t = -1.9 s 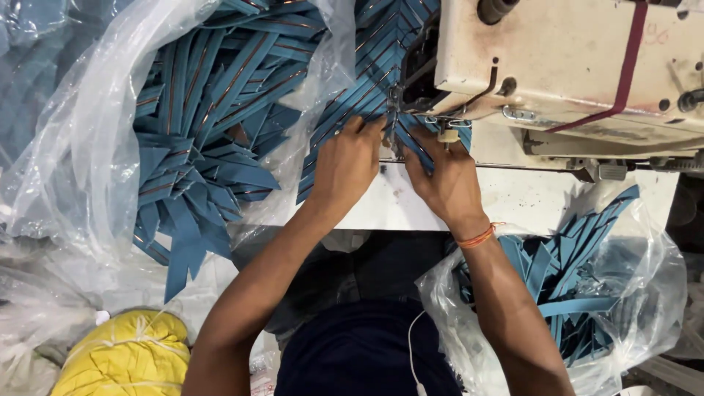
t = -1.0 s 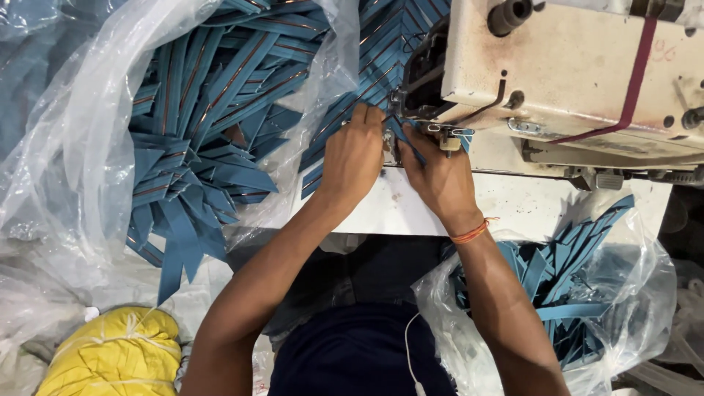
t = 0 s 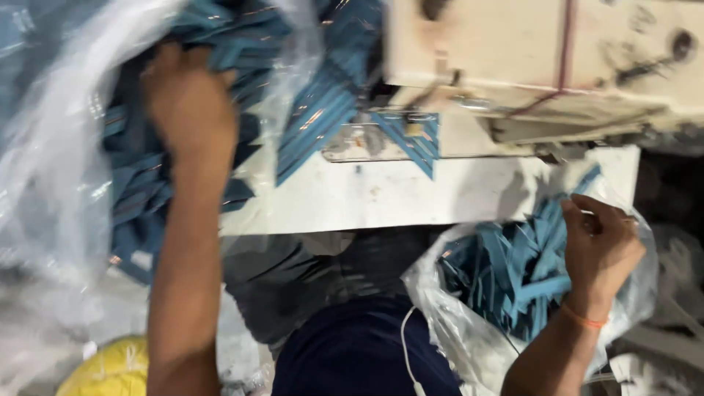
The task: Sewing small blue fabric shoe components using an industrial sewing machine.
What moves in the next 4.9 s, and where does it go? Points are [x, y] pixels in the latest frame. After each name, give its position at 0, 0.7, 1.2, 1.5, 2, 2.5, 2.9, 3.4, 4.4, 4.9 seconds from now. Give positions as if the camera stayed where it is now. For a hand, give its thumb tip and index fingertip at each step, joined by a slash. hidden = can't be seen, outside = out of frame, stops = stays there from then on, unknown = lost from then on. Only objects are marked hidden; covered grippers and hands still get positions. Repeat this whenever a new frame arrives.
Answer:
blue fabric strip: hidden [322, 145] [335, 128] [313, 141] [316, 138] [313, 130] [305, 126] [282, 155] hidden hidden
blue fabric strip: [577, 187] [560, 214] [450, 170] [387, 150] [397, 149] [405, 144] [431, 163] [431, 158] [418, 151] [418, 151]
left hand: [226, 76]/[207, 69] [304, 169]/[303, 152] [330, 156]/[349, 119] [332, 159]/[340, 126] [338, 152]/[344, 123] [335, 143]/[345, 115] [337, 133]/[344, 105] [333, 121]/[342, 94] [339, 114]/[313, 97] [326, 166]/[328, 148]
right hand: [565, 206]/[575, 201] [548, 236]/[566, 239] [454, 184]/[459, 168] [378, 157]/[387, 136] [379, 158]/[379, 137] [374, 143]/[372, 124] [373, 132]/[369, 112] [371, 120]/[370, 111] [448, 189]/[452, 174] [546, 233]/[565, 226]

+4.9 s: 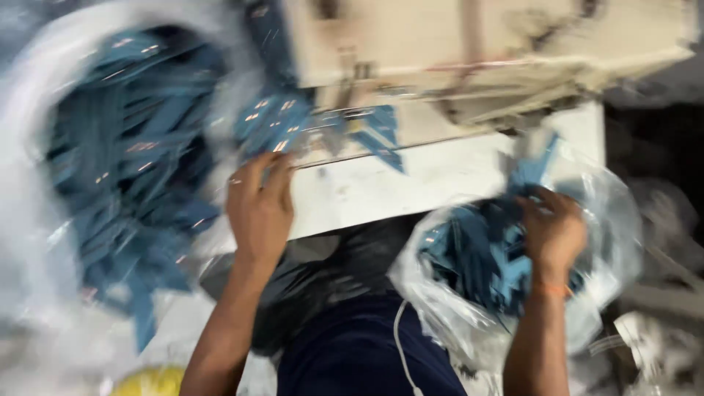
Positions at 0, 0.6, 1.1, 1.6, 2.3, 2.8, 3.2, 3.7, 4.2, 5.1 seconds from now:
blue fabric strip: hidden [189, 132] [242, 199] [263, 201] [267, 186] [273, 161] [273, 161] hidden hidden hidden
blue fabric strip: [528, 181] [405, 164] [339, 142] [336, 136] [350, 127] [361, 149] [361, 149] hidden hidden hidden
blue fabric strip: hidden hidden hidden hidden hidden hidden [150, 172] [288, 140] [253, 172] [249, 156]
blue fabric strip: hidden hidden hidden hidden hidden hidden [524, 188] [360, 152] [334, 132] [334, 117]
left hand: [286, 174]/[284, 156] [185, 149]/[172, 128] [300, 145]/[298, 126] [303, 149]/[302, 120] [302, 131]/[295, 111] [195, 191]/[170, 171] [183, 205]/[164, 186] [302, 148]/[300, 129] [303, 149]/[307, 121] [303, 133]/[298, 99]
right hand: [522, 201]/[538, 191] [413, 187]/[406, 160] [340, 155]/[338, 137] [333, 147]/[327, 128] [326, 133]/[324, 121] [500, 161]/[511, 153] [534, 176]/[546, 181] [356, 152]/[356, 143] [332, 144]/[331, 126] [322, 124]/[324, 116]

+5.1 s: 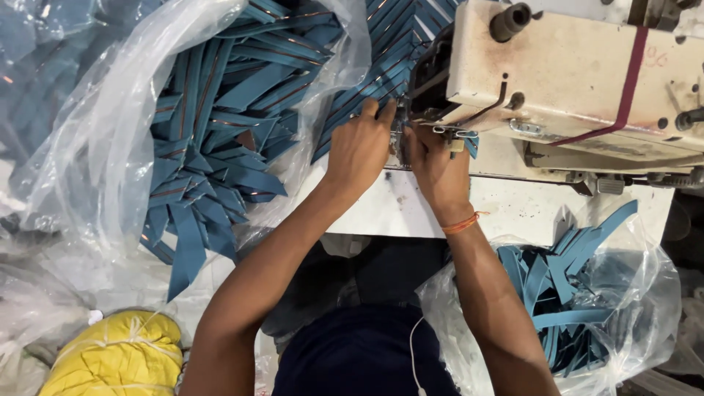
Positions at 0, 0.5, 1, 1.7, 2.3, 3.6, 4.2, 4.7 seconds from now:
blue fabric strip: [327, 143] [372, 135] [372, 135] hidden hidden hidden hidden hidden
blue fabric strip: [429, 132] [460, 166] [460, 166] hidden hidden hidden hidden hidden
blue fabric strip: hidden hidden [326, 117] [317, 183] [317, 176] [346, 146] [346, 146] hidden
blue fabric strip: hidden [628, 236] [594, 254] [478, 200] [474, 191] [449, 158] [449, 158] hidden
blue fabric strip: hidden hidden hidden hidden hidden hidden [390, 145] [318, 175]
blue fabric strip: hidden hidden hidden hidden hidden hidden [622, 213] [420, 154]
left hand: [382, 134]/[388, 99] [313, 45]/[305, 39] [307, 135]/[330, 115] [378, 154]/[384, 128] [378, 148]/[382, 122] [294, 38]/[291, 35] [381, 158]/[378, 146] [369, 154]/[380, 121]
right hand: [408, 132]/[411, 125] [604, 238]/[622, 238] [604, 255]/[620, 249] [415, 155]/[412, 139] [410, 151]/[412, 127] [613, 227]/[623, 222] [608, 224]/[618, 216] [415, 156]/[419, 138]

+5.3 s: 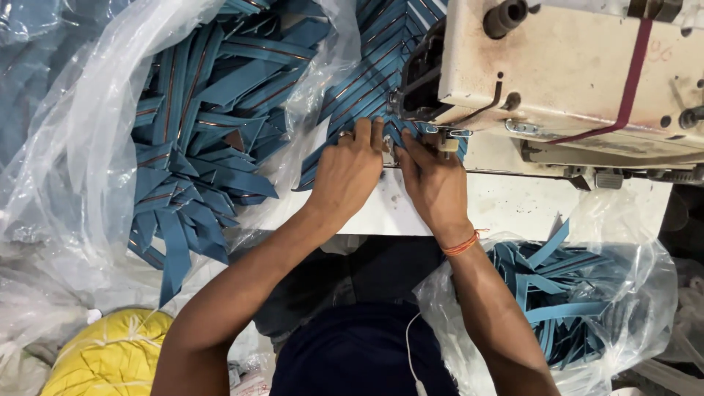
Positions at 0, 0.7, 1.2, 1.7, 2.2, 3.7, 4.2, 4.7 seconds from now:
blue fabric strip: [310, 174] [311, 158] [337, 152] hidden hidden hidden hidden hidden
blue fabric strip: [409, 141] [421, 133] [447, 165] [447, 165] hidden hidden hidden hidden
blue fabric strip: hidden hidden hidden [358, 121] [296, 191] [311, 165] [317, 158] [333, 149]
blue fabric strip: hidden hidden hidden [526, 204] [410, 150] [431, 148] [413, 134] [438, 164]
left hand: [365, 150]/[371, 118] [368, 130]/[370, 100] [286, 66]/[290, 59] [358, 153]/[389, 129] [351, 161]/[369, 129] [371, 141]/[373, 116] [371, 141]/[376, 105] [277, 62]/[269, 59]
right hand: [401, 154]/[405, 133] [402, 134]/[407, 125] [595, 252]/[602, 251] [529, 225]/[529, 209] [434, 167]/[421, 142] [403, 149]/[404, 131] [412, 148]/[417, 133] [554, 265]/[579, 271]

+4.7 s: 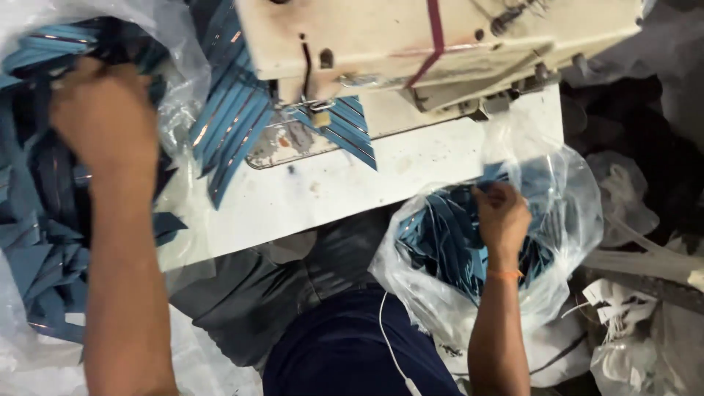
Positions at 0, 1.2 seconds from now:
blue fabric strip: [486, 181] [308, 121]
left hand: [143, 94]/[133, 94] [270, 149]/[271, 122]
right hand: [479, 194]/[501, 192] [308, 142]/[301, 124]

